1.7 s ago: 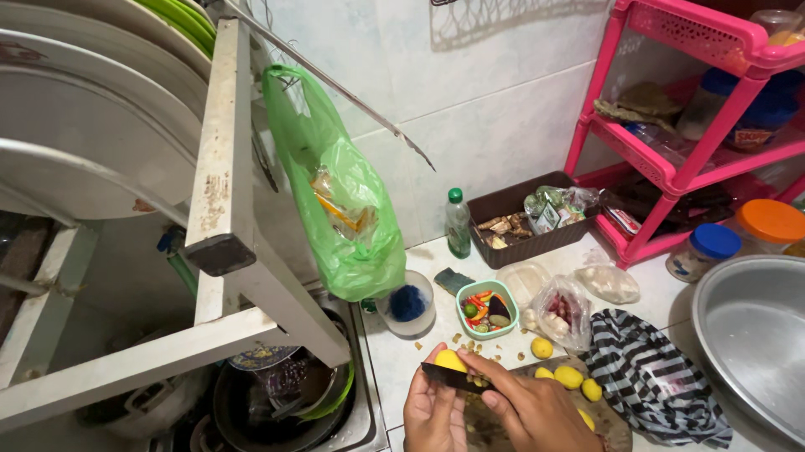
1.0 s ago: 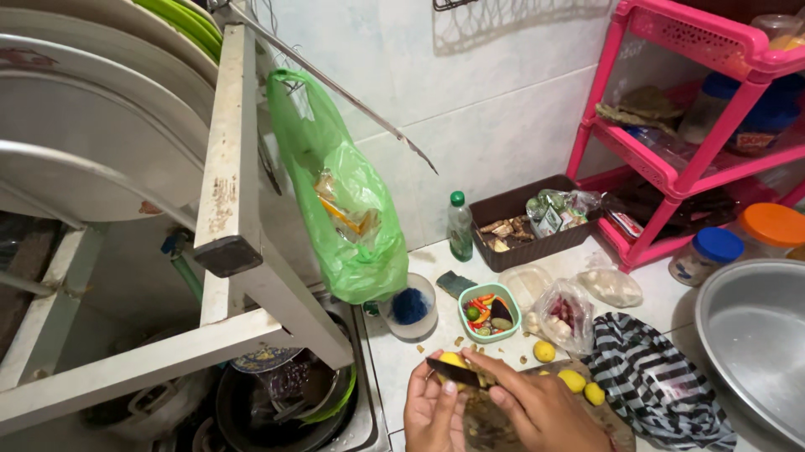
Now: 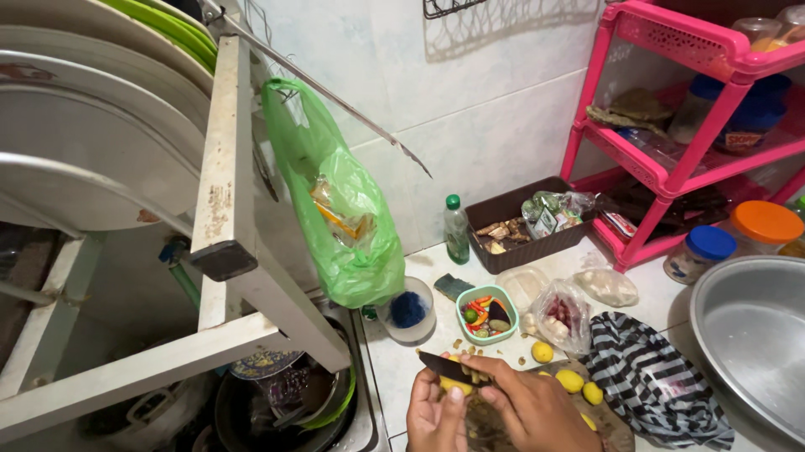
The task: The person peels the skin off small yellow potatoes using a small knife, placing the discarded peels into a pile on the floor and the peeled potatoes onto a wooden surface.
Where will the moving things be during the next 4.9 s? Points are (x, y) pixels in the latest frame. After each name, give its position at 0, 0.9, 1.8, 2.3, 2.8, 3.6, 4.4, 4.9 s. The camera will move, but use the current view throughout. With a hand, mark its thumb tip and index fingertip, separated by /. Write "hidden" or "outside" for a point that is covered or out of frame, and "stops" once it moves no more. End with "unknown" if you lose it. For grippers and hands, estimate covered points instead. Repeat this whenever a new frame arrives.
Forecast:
small black-bladed knife: (449, 368) (458, 365) (449, 367) (458, 375) (462, 327) (449, 379) (453, 376) (462, 352)
small round yellow potato: (457, 379) (439, 369) (453, 370) (450, 368) (434, 360) (441, 366) (451, 366) (448, 366)
left hand: (458, 388)/(445, 361) (440, 377)/(428, 355) (455, 380)/(443, 361) (447, 380)/(441, 358) (430, 366)/(427, 345) (443, 383)/(424, 369) (451, 380)/(440, 357) (444, 375)/(436, 350)
right hand: (484, 390)/(468, 359) (495, 393)/(474, 352) (486, 386)/(474, 357) (498, 400)/(470, 358) (493, 365)/(475, 322) (479, 400)/(463, 357) (487, 397)/(471, 355) (493, 378)/(473, 344)

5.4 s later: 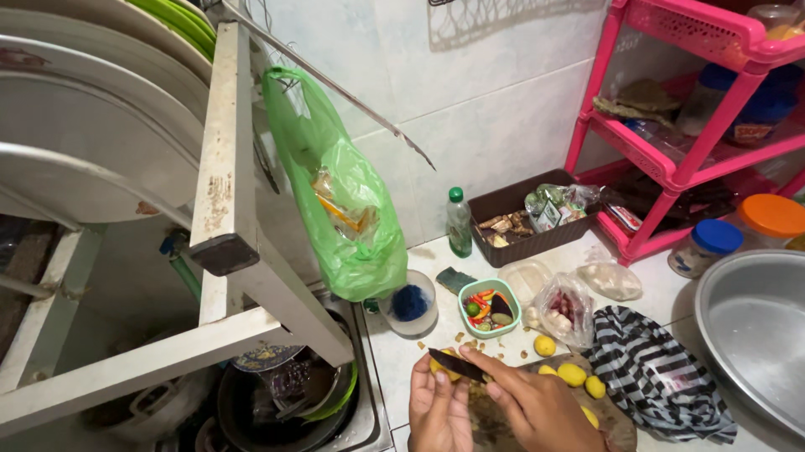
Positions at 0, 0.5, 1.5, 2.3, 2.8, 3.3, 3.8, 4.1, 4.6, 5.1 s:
small black-bladed knife: (458, 365) (453, 366) (458, 352) (448, 373) (454, 368) (454, 335) (456, 335) (456, 324) (571, 306) (493, 319)
small round yellow potato: (445, 365) (448, 365) (469, 376) (446, 364) (456, 372) (435, 391) (421, 406) (429, 403) (439, 347) (415, 360)
left hand: (440, 374)/(435, 354) (448, 375)/(436, 361) (462, 379)/(461, 351) (440, 376)/(439, 358) (445, 374)/(449, 357) (426, 390)/(429, 378) (413, 404)/(415, 394) (433, 403)/(422, 390) (444, 347)/(435, 335) (417, 360)/(402, 341)
right hand: (490, 389)/(471, 349) (483, 385)/(465, 351) (490, 373)/(478, 348) (485, 397)/(466, 361) (491, 392)/(465, 351) (485, 373)/(464, 335) (476, 364)/(461, 330) (456, 344)/(451, 324) (555, 309)/(548, 295) (484, 326)/(486, 317)

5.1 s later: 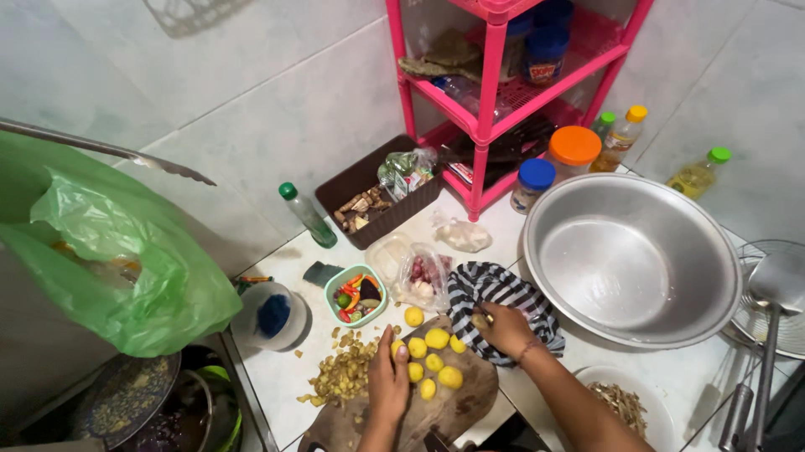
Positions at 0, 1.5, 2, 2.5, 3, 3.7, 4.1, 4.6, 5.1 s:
small black-bladed knife: (483, 314) (487, 371) (487, 378) (485, 382) (482, 372) (485, 378) (485, 381) (485, 360) (486, 379)
small round yellow potato: (398, 349) (529, 364) stops
small oblong yellow potato: hidden (465, 372) (459, 363) (456, 363) (462, 364) (464, 360) (463, 361) (494, 384) (471, 358)
left hand: (401, 348)/(388, 329) (481, 386)/(451, 358) (470, 381)/(433, 344) (460, 377)/(442, 347) (466, 378)/(447, 350) (464, 377)/(451, 342) (465, 380)/(454, 349) (495, 389)/(481, 360) (474, 378)/(459, 339)
right hand: (473, 320)/(476, 311) (521, 396)/(503, 355) (527, 400)/(505, 365) (528, 399)/(499, 367) (521, 390)/(495, 351) (520, 395)/(502, 359) (519, 401)/(500, 363) (524, 383)/(499, 341) (520, 399)/(502, 364)

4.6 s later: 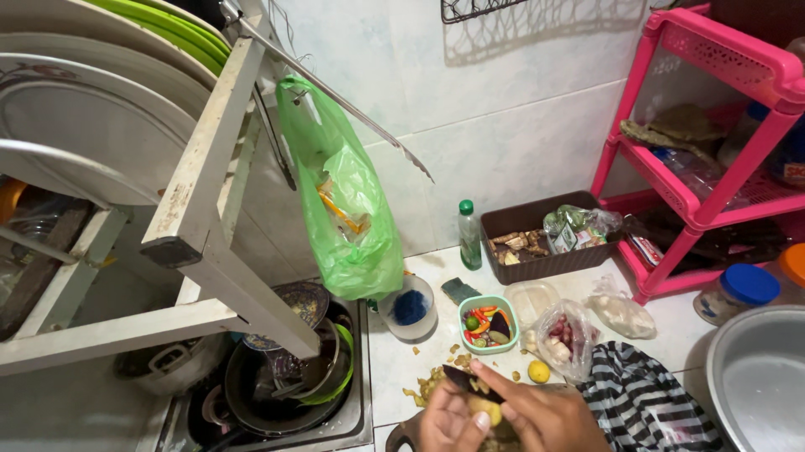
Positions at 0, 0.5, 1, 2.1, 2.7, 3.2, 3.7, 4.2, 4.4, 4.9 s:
small black-bladed knife: (470, 383) (473, 403) (471, 393) (475, 381) (476, 399) (473, 391) (473, 385) (470, 409) (470, 406) (468, 397)
small oblong yellow potato: (483, 408) (461, 380) (464, 380) (477, 399) (460, 384) (464, 396) (453, 382) (451, 382) (451, 381) (458, 380)
left hand: (482, 413)/(473, 383) (462, 400)/(452, 359) (473, 402)/(455, 363) (484, 407)/(457, 377) (474, 406)/(450, 365) (481, 411)/(455, 377) (451, 397)/(443, 369) (440, 407)/(438, 373) (442, 403)/(436, 376) (447, 399)/(447, 370)
right hand: (509, 409)/(485, 365) (507, 426)/(489, 388) (503, 416)/(485, 375) (510, 407)/(488, 362) (510, 424)/(493, 386) (511, 416)/(488, 375) (513, 411)/(490, 370) (506, 431)/(487, 391) (504, 429)/(486, 389) (505, 418)/(486, 379)

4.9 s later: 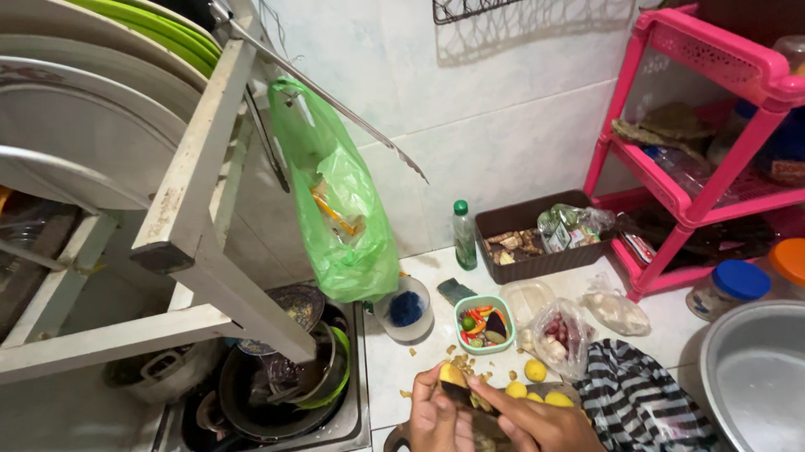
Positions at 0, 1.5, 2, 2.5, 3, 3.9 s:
small black-bladed knife: (463, 395) (465, 383) (462, 401) (458, 395) (457, 387) (457, 352)
small oblong yellow potato: (453, 378) (460, 388) (445, 380) (451, 378) (459, 390) (428, 378)
left hand: (442, 398)/(441, 369) (448, 395)/(450, 371) (438, 401)/(431, 368) (450, 401)/(440, 373) (460, 399)/(440, 378) (420, 385)/(415, 362)
right hand: (500, 415)/(481, 377) (502, 407)/(482, 366) (501, 421)/(479, 384) (501, 418)/(478, 380) (496, 410)/(474, 367) (488, 381)/(466, 346)

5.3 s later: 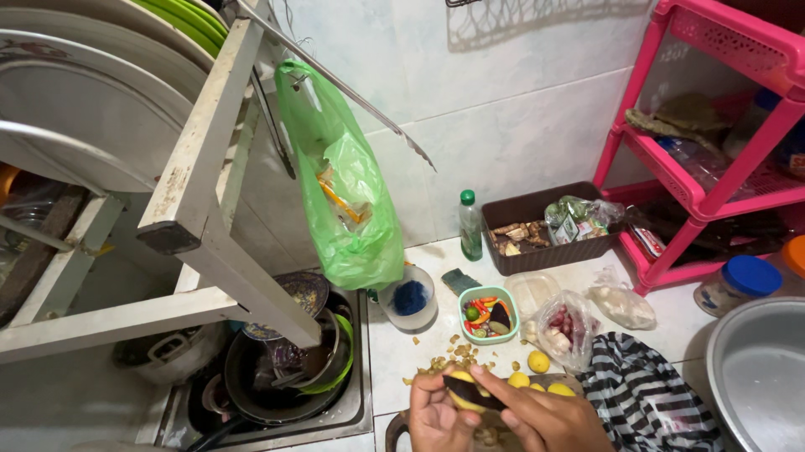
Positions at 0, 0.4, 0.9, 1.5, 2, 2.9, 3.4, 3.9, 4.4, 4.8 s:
small black-bladed knife: (472, 393) (476, 403) (477, 374) (473, 399) (469, 370) (474, 374) (476, 395) (481, 389) (478, 381) (474, 344)
small oblong yellow potato: (464, 390) (456, 384) (470, 388) (458, 382) (477, 395) (482, 401) (460, 386) (457, 386) (465, 391) (447, 377)
left hand: (473, 411)/(449, 376) (463, 410)/(441, 372) (469, 403)/(458, 367) (456, 399)/(441, 368) (473, 401)/(463, 375) (487, 410)/(470, 380) (466, 399)/(448, 368) (461, 398)/(450, 367) (469, 402)/(452, 372) (449, 387)/(436, 365)
right hand: (505, 416)/(486, 371) (510, 424)/(490, 382) (514, 398)/(491, 358) (504, 422)/(486, 381) (503, 396)/(482, 354) (508, 397)/(489, 358) (507, 417)/(487, 373) (513, 411)/(495, 374) (508, 403)/(489, 369) (497, 377)/(482, 342)

